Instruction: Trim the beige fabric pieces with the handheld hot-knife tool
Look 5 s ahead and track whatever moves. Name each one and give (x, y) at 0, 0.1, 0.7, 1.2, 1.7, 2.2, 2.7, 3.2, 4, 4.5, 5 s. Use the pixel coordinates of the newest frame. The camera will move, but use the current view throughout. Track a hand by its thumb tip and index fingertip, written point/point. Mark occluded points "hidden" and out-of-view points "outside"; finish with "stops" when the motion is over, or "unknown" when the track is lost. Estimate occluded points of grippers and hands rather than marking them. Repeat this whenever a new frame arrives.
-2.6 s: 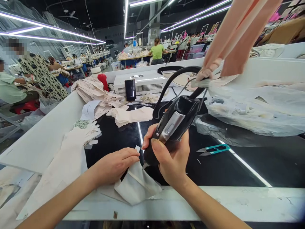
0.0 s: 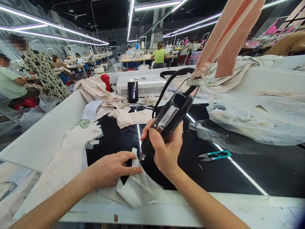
black handheld hot-knife tool: (168, 121) (165, 121) (164, 115) (204, 110) (273, 107) stops
teal thread snips: (216, 156) (216, 156) (216, 156) (216, 156) (216, 156) (218, 163) (197, 172) (171, 185) (161, 184) (158, 184) (158, 184)
beige fabric piece: (136, 188) (136, 188) (136, 184) (137, 190) (136, 179) (134, 179) (133, 192) (131, 200) (130, 201) stops
left hand: (118, 167)/(141, 170) (118, 167)/(141, 170) (115, 167)/(140, 167) (141, 171)/(145, 168) (140, 165)/(139, 169) (145, 168)/(142, 169) (157, 174)/(149, 175) (156, 185)/(153, 185) (152, 186)/(151, 190) (153, 186)/(150, 193) (153, 187)/(153, 191)
right hand: (147, 127)/(162, 120) (145, 127)/(159, 121) (143, 123)/(154, 115) (175, 119)/(186, 95) (214, 161)/(201, 145) (220, 160)/(217, 165) unknown

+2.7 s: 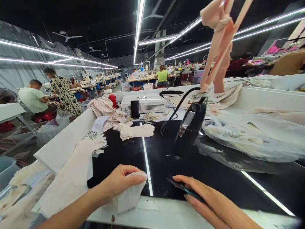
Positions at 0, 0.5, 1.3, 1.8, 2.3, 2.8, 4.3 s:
teal thread snips: (187, 182) (161, 189) (154, 190) (152, 191) (151, 190) (150, 192) (149, 193)
beige fabric piece: (130, 196) (127, 203) (127, 206) (127, 207) (127, 208) (127, 209) (127, 212)
left hand: (149, 179)/(145, 183) (149, 190)/(148, 194) (146, 192)/(147, 199) (147, 192)/(146, 202) (147, 192)/(148, 200) (147, 193)/(149, 205) (148, 196)/(148, 210)

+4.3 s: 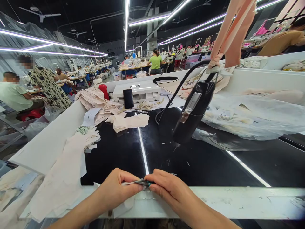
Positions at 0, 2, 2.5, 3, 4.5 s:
teal thread snips: (145, 183) hidden (194, 155) stops
beige fabric piece: (124, 204) (125, 197) (142, 190) (124, 176) (127, 120)
left hand: (145, 186)/(145, 198) (150, 199)/(153, 195) (154, 197)/(154, 189) (123, 159)/(124, 164) (121, 122)/(123, 124)

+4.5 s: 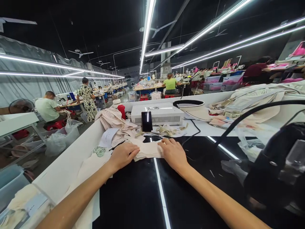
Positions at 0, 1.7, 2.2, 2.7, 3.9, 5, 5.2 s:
beige fabric piece: hidden (82, 202) (82, 203) (121, 212) outside outside outside
left hand: (138, 149)/(141, 151) (93, 164)/(91, 159) (96, 164)/(93, 160) (118, 179)/(115, 186) (140, 203)/(132, 215) outside outside

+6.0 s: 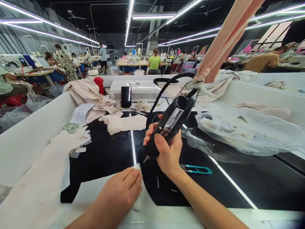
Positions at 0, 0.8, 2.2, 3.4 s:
black handheld hot-knife tool: (170, 126) (160, 125) (160, 126) (156, 129)
left hand: (140, 181)/(143, 176) (138, 181)/(142, 178) (135, 182)/(142, 177) (135, 184)/(140, 178)
right hand: (153, 133)/(158, 127) (151, 135)/(153, 121) (149, 136)/(152, 125) (143, 138)/(148, 129)

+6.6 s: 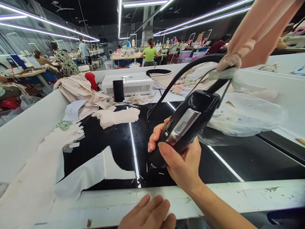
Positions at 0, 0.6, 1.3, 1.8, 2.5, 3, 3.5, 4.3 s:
black handheld hot-knife tool: (183, 127) (190, 128) (192, 126) (185, 128) (165, 130) (163, 130) (165, 134) (169, 128)
beige fabric piece: (101, 169) (101, 169) (101, 169) (101, 169) (95, 168) (92, 167) (92, 168) (91, 172)
left hand: (162, 223)/(166, 213) (158, 225)/(163, 211) (156, 194)/(155, 176) (142, 211)/(147, 203) (128, 187)/(131, 174) (129, 187)/(132, 174) (128, 185)/(132, 174) (122, 186)/(128, 178)
right hand: (156, 141)/(166, 127) (159, 140)/(173, 129) (162, 137)/(175, 127) (155, 139)/(169, 130) (135, 143)/(150, 129) (133, 142)/(148, 132) (139, 147)/(150, 136) (143, 140)/(153, 126)

